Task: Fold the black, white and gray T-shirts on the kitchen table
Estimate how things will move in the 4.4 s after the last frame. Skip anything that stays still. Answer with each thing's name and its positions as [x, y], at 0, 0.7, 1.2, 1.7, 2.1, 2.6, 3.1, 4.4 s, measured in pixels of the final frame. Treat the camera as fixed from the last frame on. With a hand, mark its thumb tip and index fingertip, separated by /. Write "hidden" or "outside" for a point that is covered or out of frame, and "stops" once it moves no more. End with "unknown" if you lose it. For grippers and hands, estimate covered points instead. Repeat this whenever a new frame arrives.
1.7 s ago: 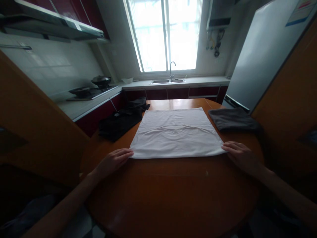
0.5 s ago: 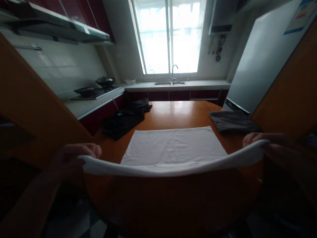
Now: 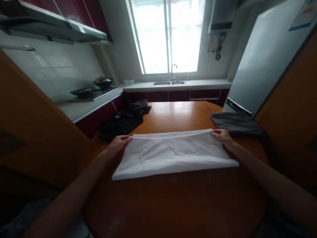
left hand: [133, 138]/[133, 139] [137, 134]/[136, 136] [137, 134]/[136, 134] [133, 128]/[134, 125] [173, 139]/[172, 133] [174, 142]/[173, 134] stops
right hand: [212, 133]/[211, 134] [209, 130]/[209, 130] [210, 128]/[209, 126] [207, 127]/[209, 124] [178, 139]/[178, 131] [176, 141]/[175, 133] [187, 137]/[188, 130] [177, 143]/[178, 135]

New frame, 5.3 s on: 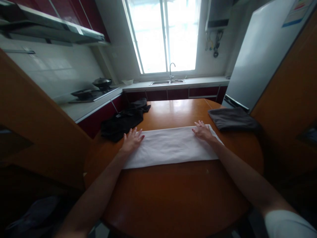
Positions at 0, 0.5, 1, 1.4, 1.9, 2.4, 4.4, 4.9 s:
white T-shirt: [171, 146] [171, 146] [174, 144] [173, 144] [164, 146] [158, 147] hidden hidden
left hand: [144, 136]/[142, 130] [171, 154]/[172, 144] [170, 153]/[172, 144] [170, 153]/[172, 144] [170, 144]/[173, 136] [169, 150]/[174, 137] unknown
right hand: [193, 129]/[195, 123] [210, 135]/[216, 136] [209, 137]/[216, 136] [208, 133]/[207, 132] [186, 132]/[185, 123] [171, 148]/[169, 135] [166, 163]/[157, 158] [165, 164]/[154, 160]

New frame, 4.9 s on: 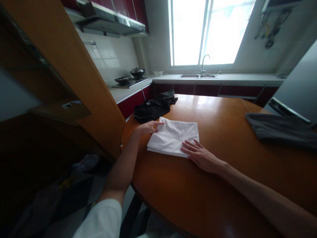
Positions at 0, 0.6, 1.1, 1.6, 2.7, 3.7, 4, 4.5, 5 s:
white T-shirt: hidden [175, 138] [175, 138] [175, 138] [175, 138] [177, 135] [179, 135] [219, 118] [307, 122]
right hand: [190, 156]/[180, 150] [188, 160]/[178, 151] [187, 141]/[185, 131] [184, 129]/[189, 123] [203, 135]/[200, 130] [198, 135]/[199, 127] [203, 128]/[202, 124] [254, 113]/[253, 112] outside

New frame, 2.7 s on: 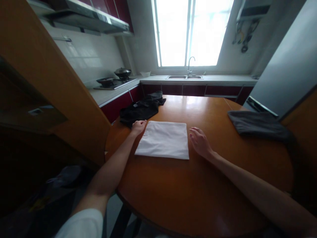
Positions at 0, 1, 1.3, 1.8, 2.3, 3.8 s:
white T-shirt: [164, 139] [165, 137] [165, 136] [201, 118] [271, 117] [260, 118]
right hand: [191, 134]/[187, 130] [186, 135]/[187, 127] [190, 128]/[189, 123] [232, 111]/[231, 110] outside [276, 101]/[278, 103]

